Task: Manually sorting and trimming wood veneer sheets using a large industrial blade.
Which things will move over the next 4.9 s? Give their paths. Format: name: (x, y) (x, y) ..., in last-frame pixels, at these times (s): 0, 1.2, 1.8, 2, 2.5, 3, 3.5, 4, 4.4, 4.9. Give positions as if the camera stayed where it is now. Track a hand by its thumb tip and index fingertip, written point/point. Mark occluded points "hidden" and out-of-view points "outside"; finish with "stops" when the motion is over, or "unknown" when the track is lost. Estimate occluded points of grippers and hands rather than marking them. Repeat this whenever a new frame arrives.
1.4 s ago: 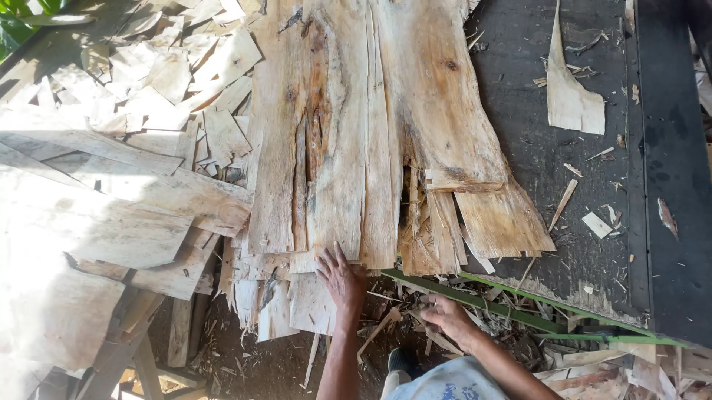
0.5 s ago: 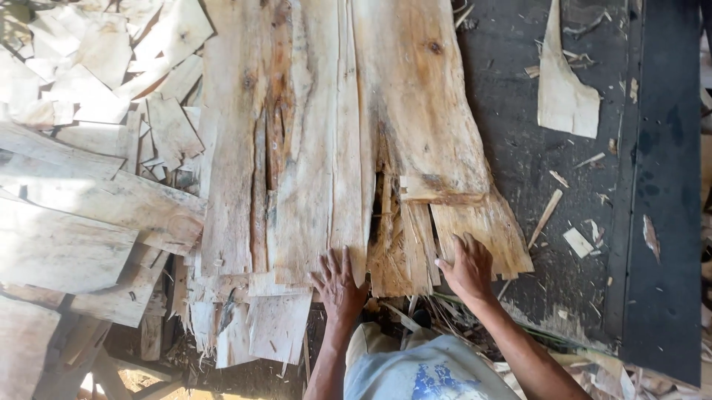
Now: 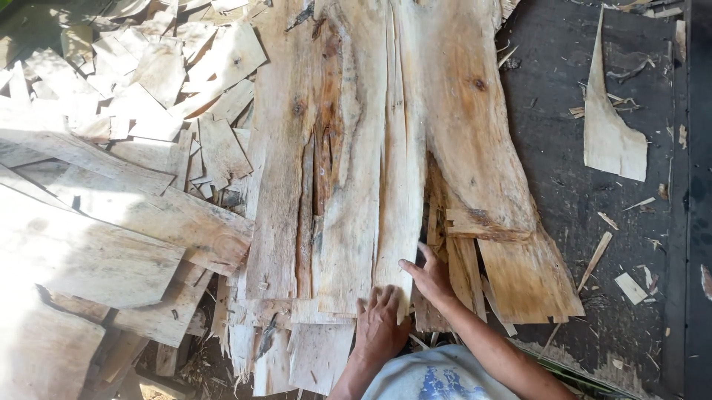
long narrow veneer strip: (400, 178) (340, 169) (444, 175) (518, 211) (596, 298) outside outside outside outside outside
left hand: (406, 322)/(396, 287) (313, 276)/(315, 267) (410, 282)/(411, 262) (439, 291)/(443, 274) (542, 312)/(545, 309) (676, 314)/(658, 284) outside (688, 381)/(676, 359) outside outside/(705, 398)
right hand: (400, 261)/(415, 246) (351, 256)/(358, 237) (476, 249)/(491, 219) (560, 317)/(582, 292) outside outside outside outside outside outside

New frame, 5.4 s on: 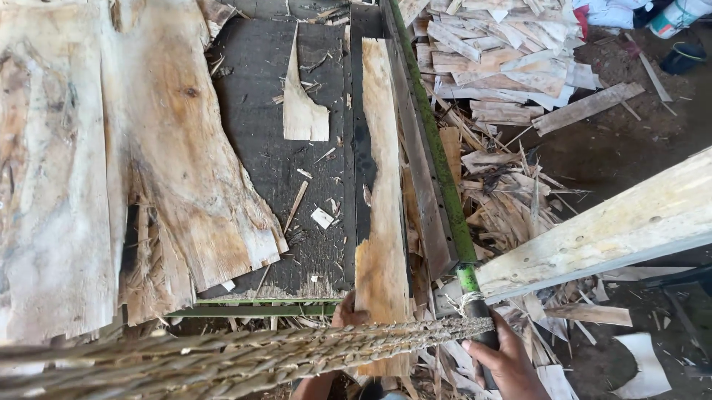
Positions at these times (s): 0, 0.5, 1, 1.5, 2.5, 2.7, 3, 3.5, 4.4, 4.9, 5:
long narrow veneer strip: (385, 189) (386, 177) (394, 159) (378, 171) (351, 187) (346, 194) (344, 192) (327, 220) (356, 213) (382, 211) (384, 206)
green lever cutting blade: (432, 139) (419, 144) (420, 144) (426, 151) (432, 163) (432, 163) (432, 163) (432, 163) (432, 163) (441, 158) (445, 153)
thin veneer offcut sliver: hidden hidden hidden (396, 241) (396, 241) (364, 192) (361, 212) hidden hidden hidden hidden
left hand: (354, 314)/(357, 289) (368, 305)/(358, 282) (378, 267)/(369, 245) (352, 288)/(341, 265) (339, 343)/(330, 319) (323, 365)/(321, 356) (325, 357)/(317, 333) (309, 365)/(299, 340) (354, 359)/(352, 358) (392, 357)/(389, 364) (390, 352)/(391, 356)
right hand: (464, 341)/(474, 310) (447, 341)/(458, 315) (433, 343)/(445, 329) (454, 347)/(463, 325) (418, 341)/(421, 348) (363, 310)/(381, 296) (353, 367)/(353, 359) (387, 399)/(380, 374) (485, 342)/(463, 339) (452, 351)/(456, 320) (459, 347)/(465, 317)

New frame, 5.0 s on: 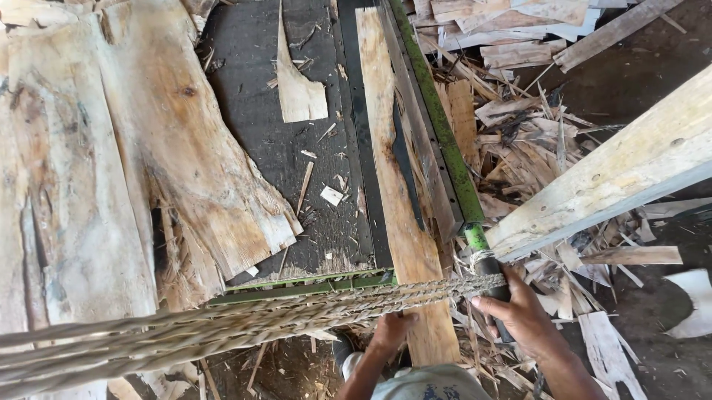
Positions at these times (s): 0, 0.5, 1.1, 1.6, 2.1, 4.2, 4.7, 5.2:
long narrow veneer strip: (389, 178) (400, 170) (399, 166) (397, 153) (399, 157) (258, 222) (37, 354) outside
green lever cutting blade: (432, 111) (430, 120) (435, 129) (428, 128) (418, 143) (376, 112) hidden hidden
left hand: (415, 317)/(418, 321) (431, 296)/(406, 268) (423, 272)/(400, 247) (417, 237)/(395, 211) (416, 227)/(393, 200) (222, 232)/(171, 224) outside outside
right hand: (472, 301)/(478, 273) (477, 296)/(483, 271) (479, 295)/(490, 266) (473, 292)/(485, 265) (455, 293)/(469, 275) unknown

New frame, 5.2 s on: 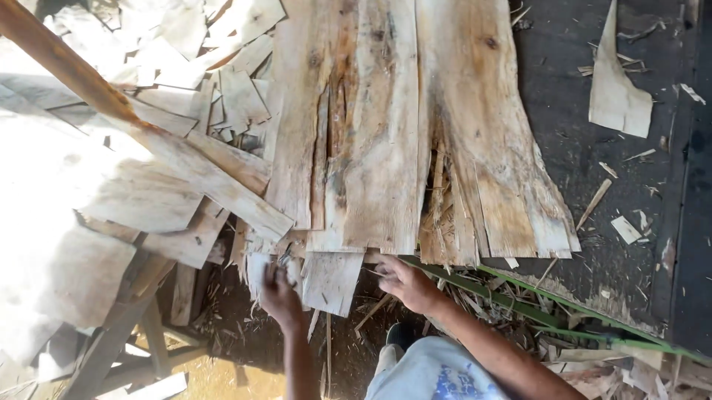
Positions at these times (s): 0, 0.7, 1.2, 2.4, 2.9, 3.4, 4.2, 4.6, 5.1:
long narrow veneer strip: (139, 128) (222, 125) (229, 122) (253, 114) (273, 124) (140, 156) (150, 179) stops
large veneer sheet with dark streaks: (354, 117) (354, 117) (354, 117) (354, 117) (354, 117) (354, 117) (376, 101) (377, 105) (381, 95)
left hand: (281, 270)/(269, 264) (367, 248)/(341, 224) (296, 215)/(268, 210) (294, 155)/(295, 167) (257, 111)/(251, 109) (70, 117)/(39, 127) (321, 212)/(299, 190) (302, 197)/(303, 197) (303, 189)/(303, 189)
right hand: (382, 286)/(376, 256) (438, 290)/(438, 273) (352, 240)/(351, 225) (366, 226)/(363, 226) unknown

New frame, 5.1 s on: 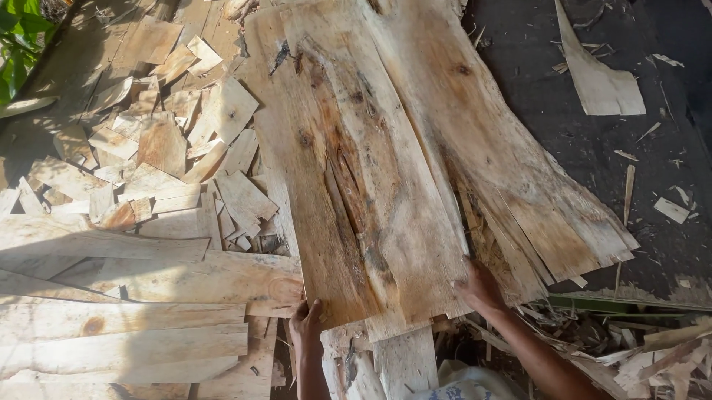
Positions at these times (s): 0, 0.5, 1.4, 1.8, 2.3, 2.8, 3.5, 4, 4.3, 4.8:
wide tapered veneer piece with a knot: (458, 89) (458, 89) (451, 100) (460, 96) (478, 89) (479, 74) (475, 93) (488, 70) (537, 28) (553, 36)
large veneer sheet with dark streaks: (362, 172) (377, 163) (396, 154) (396, 154) (396, 154) (388, 142) (381, 145) stops
left hand: (317, 300)/(315, 296) (386, 290)/(364, 273) (472, 272)/(439, 245) (440, 217)/(412, 208) (417, 184)/(396, 176) (422, 175)/(406, 177) (411, 173)/(398, 170) (521, 205)/(499, 185) (533, 198)/(511, 172) (532, 199)/(507, 177)
right hand: (459, 283)/(469, 259) (494, 260)/(508, 242) (520, 183)/(534, 177) (523, 170)/(534, 165) (557, 161)/(560, 166) (569, 143)/(578, 137) (526, 168)/(532, 170) (532, 138)/(526, 148) (638, 6)/(611, 20) (629, 63)/(605, 64)

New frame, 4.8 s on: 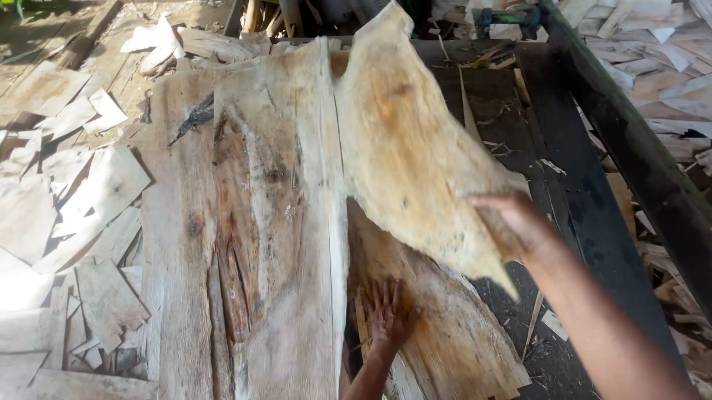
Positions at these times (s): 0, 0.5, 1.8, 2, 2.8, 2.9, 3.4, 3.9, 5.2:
green lever cutting blade: (634, 144) (634, 144) (634, 144) (634, 144) (634, 144) (634, 144) outside outside outside
wide tapered veneer piece with a knot: (412, 150) (404, 203) (497, 299) (516, 327) (644, 341) (628, 314) (638, 294) (650, 282) (624, 248)
left hand: (420, 307)/(396, 279) (354, 299)/(331, 279) (479, 382)/(496, 375) outside outside outside outside/(618, 394) (659, 394)/(636, 380) (636, 364)/(611, 351)
right hand: (470, 200)/(454, 191) (451, 291)/(449, 287) outside outside outside outside outside outside outside

